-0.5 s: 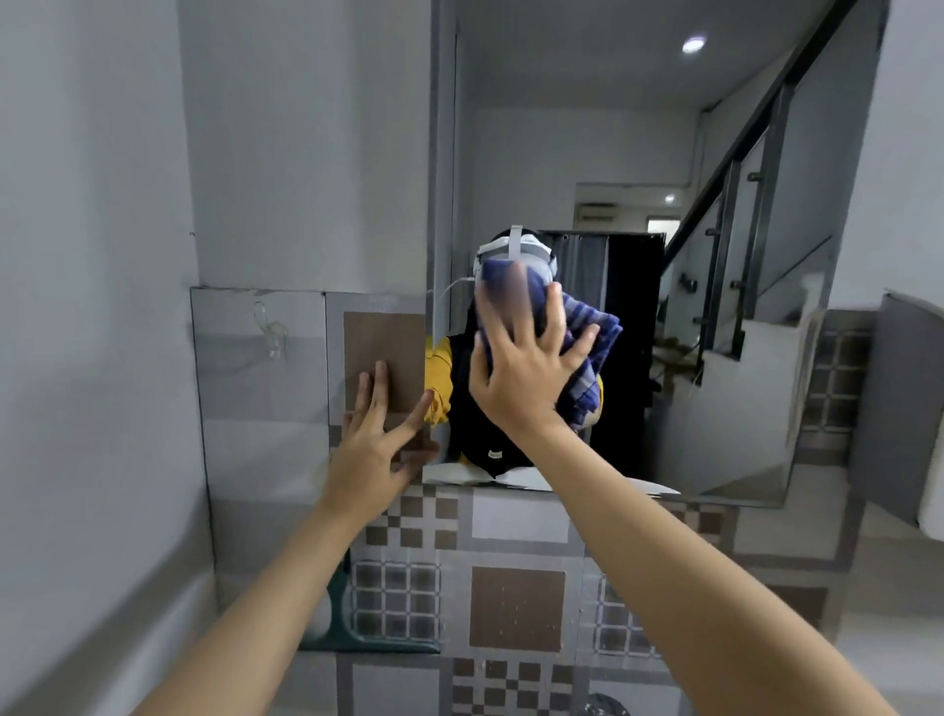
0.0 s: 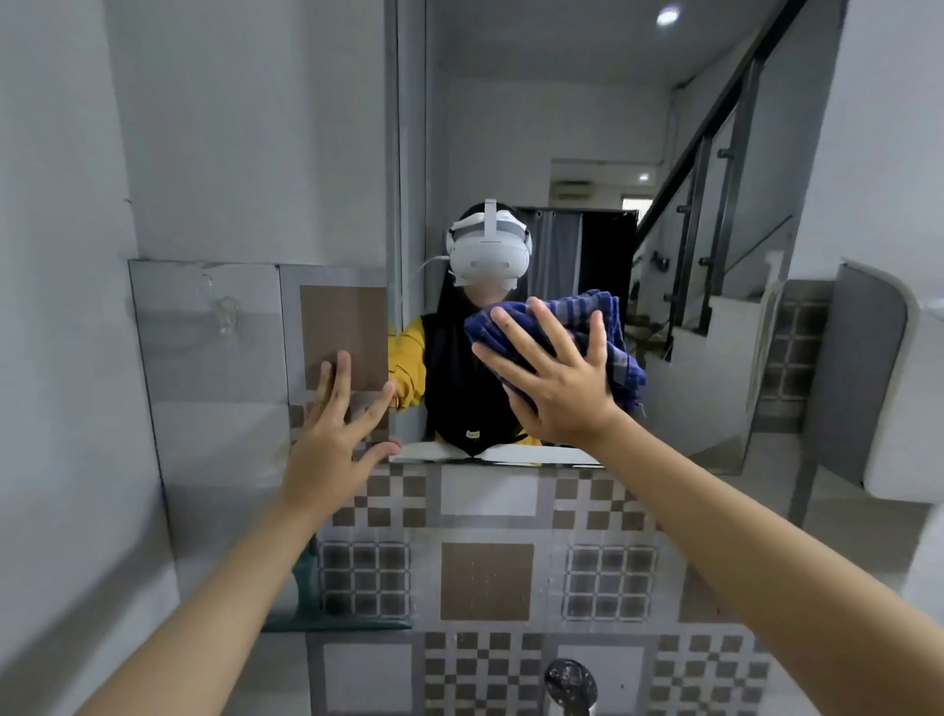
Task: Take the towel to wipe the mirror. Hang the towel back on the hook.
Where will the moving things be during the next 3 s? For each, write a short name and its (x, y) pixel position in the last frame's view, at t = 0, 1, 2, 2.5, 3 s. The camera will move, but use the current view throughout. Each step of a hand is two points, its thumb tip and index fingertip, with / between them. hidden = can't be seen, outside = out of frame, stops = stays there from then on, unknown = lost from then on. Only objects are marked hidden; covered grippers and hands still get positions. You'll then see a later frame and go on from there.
blue plaid towel: (568, 351) (594, 432) (297, 462) (202, 457) (215, 345)
left hand: (400, 444)/(395, 381) (387, 437)/(386, 378) (280, 401)/(306, 380) (195, 392)/(201, 358) (173, 276)/(186, 255)
right hand: (510, 371)/(484, 332) (544, 403)/(590, 366) (299, 438)/(293, 384) (220, 390)/(226, 352) (251, 283)/(215, 260)

